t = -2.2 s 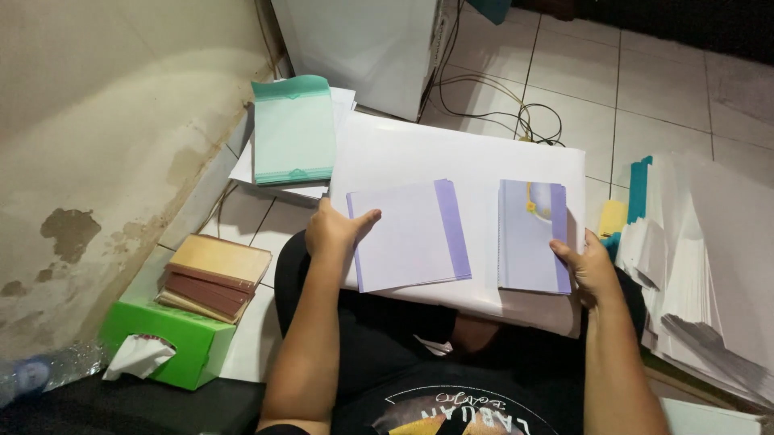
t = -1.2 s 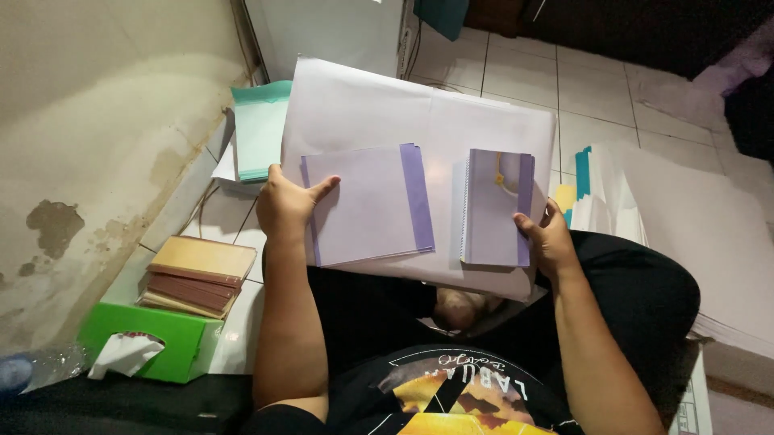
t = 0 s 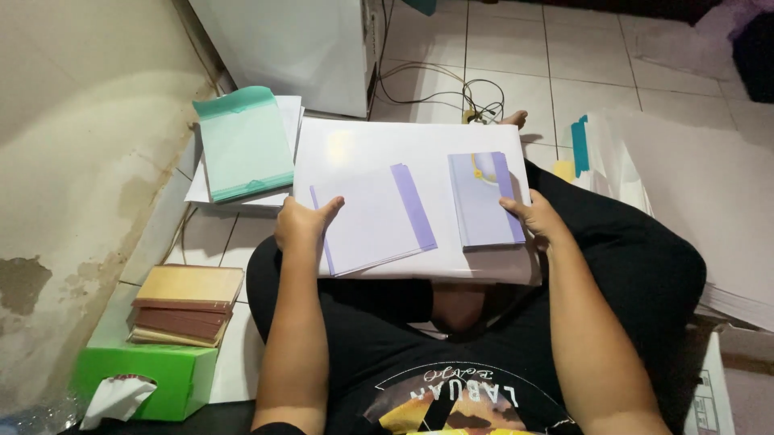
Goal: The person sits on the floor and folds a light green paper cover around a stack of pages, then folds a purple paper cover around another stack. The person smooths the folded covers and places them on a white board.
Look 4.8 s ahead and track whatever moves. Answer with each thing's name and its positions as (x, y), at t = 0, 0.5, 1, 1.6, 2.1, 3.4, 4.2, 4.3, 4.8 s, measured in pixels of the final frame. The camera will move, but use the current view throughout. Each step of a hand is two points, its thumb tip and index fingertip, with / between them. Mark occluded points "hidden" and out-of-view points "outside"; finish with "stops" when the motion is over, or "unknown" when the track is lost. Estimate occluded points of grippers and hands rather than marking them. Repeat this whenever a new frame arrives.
white board: (414, 201) (411, 198) (415, 197) (434, 193) (431, 197) (433, 194) (425, 202) stops
stack of unfolded purple-edged sheets: (374, 221) (371, 219) (370, 218) (389, 218) stops
left hand: (339, 200)/(299, 207) (335, 198)/(295, 208) (334, 195)/(294, 208) (358, 194)/(318, 208) (355, 196)/(313, 211) (349, 187)/(308, 175) (375, 195)/(351, 184) (374, 194)/(350, 183) (392, 208)/(361, 182)
right hand: (493, 199)/(506, 195) (486, 193)/(496, 194) (485, 189)/(496, 192) (507, 190)/(518, 188) (508, 190)/(524, 187) (512, 188)/(525, 179) (506, 192)/(523, 187) stops

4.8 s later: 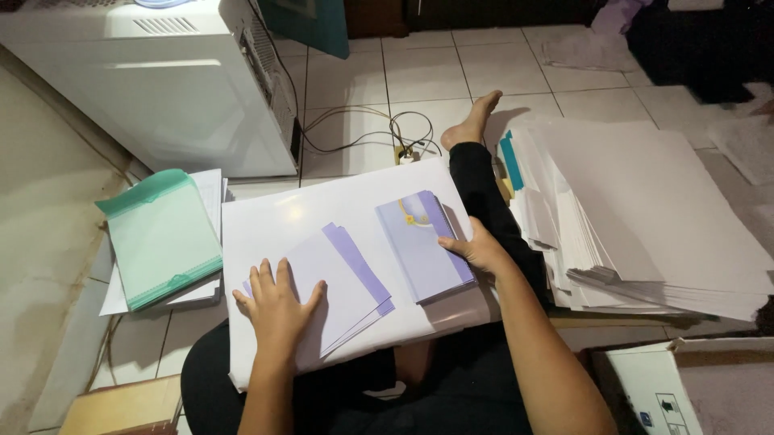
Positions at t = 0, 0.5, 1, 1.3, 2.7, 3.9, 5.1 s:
stack of unfolded purple-edged sheets: (319, 295) (318, 294) (317, 293) (316, 293) (308, 302) (314, 276) (323, 291)
left hand: (322, 283)/(284, 262) (351, 284)/(337, 258) (350, 283)/(336, 258) (349, 283)/(336, 259) (286, 272)/(270, 261) (270, 286)/(276, 286) (316, 278)/(304, 253)
right hand: (435, 242)/(454, 228) (434, 243)/(454, 228) (435, 243)/(455, 226) (430, 243)/(450, 227) (339, 310)/(350, 269) (364, 272)/(354, 263) (340, 306)/(329, 277)

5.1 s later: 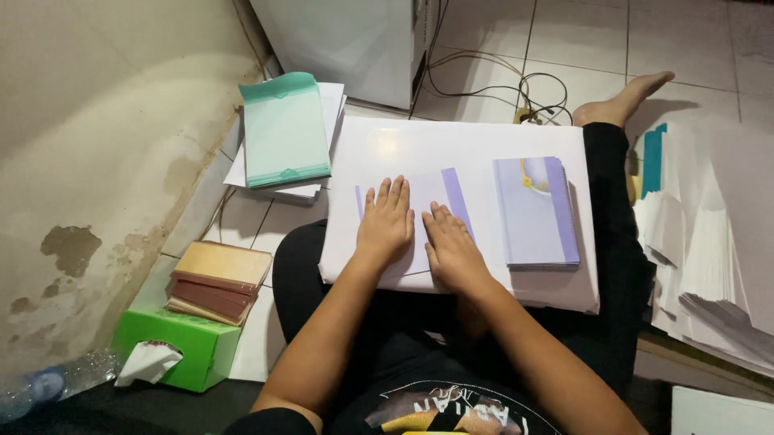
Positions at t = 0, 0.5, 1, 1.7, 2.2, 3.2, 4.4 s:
purple paper cover: hidden (530, 211) (520, 202) (415, 232) (411, 226) (410, 225) (417, 225)
left hand: (411, 211)/(407, 185) (495, 405)/(476, 375) (475, 315)/(459, 318) (384, 223)/(373, 213) (375, 225)/(370, 207) (388, 227)/(372, 210) (399, 199)/(403, 182)
right hand: (427, 244)/(424, 214) (507, 249)/(565, 218) (523, 239)/(552, 190) (414, 262)/(427, 228) (425, 284)/(443, 227) (424, 277)/(446, 226) (415, 238)/(403, 207)

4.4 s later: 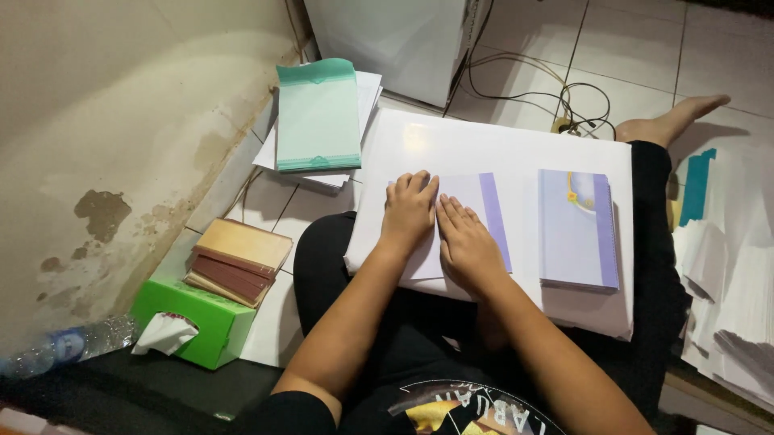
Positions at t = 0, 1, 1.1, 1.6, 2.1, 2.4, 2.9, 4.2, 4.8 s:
purple paper cover: hidden hidden hidden hidden hidden hidden hidden (568, 223) (425, 236)
left hand: (432, 198)/(439, 180) (442, 204)/(436, 180) (443, 205)/(435, 181) (451, 222)/(443, 193) (456, 242)/(448, 211) (449, 201)/(438, 175) (451, 236)/(445, 205) (446, 237)/(445, 210) (409, 223)/(401, 230)
right hand: (445, 240)/(437, 206) (451, 255)/(466, 221) (453, 251)/(476, 218) (459, 249)/(479, 217) (459, 249)/(479, 217) (460, 249)/(479, 217) (460, 249)/(480, 218) (560, 250)/(611, 201) (418, 283)/(426, 234)

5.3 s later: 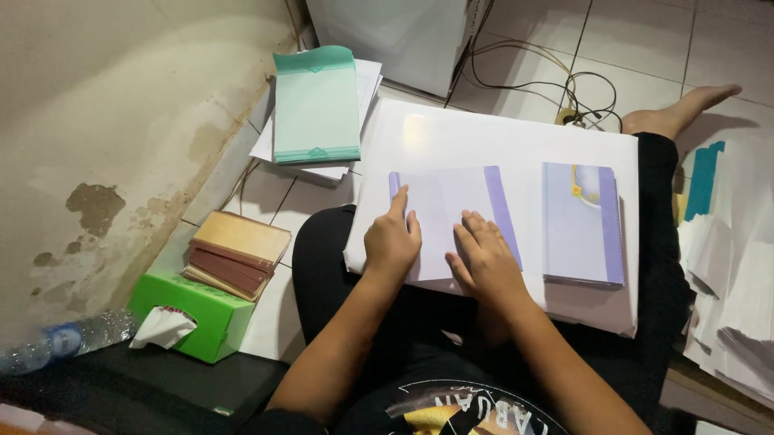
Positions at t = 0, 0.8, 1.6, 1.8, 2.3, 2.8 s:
left hand: (409, 217)/(404, 190) (408, 210)/(405, 196) (434, 184)/(438, 170) (434, 183)/(437, 171) (426, 182)/(429, 151) (438, 183)/(439, 180)
right hand: (445, 253)/(455, 226) (443, 258)/(450, 227) (442, 271)/(433, 251) (441, 268)/(437, 238) (442, 206)/(437, 176) (456, 221)/(476, 192)

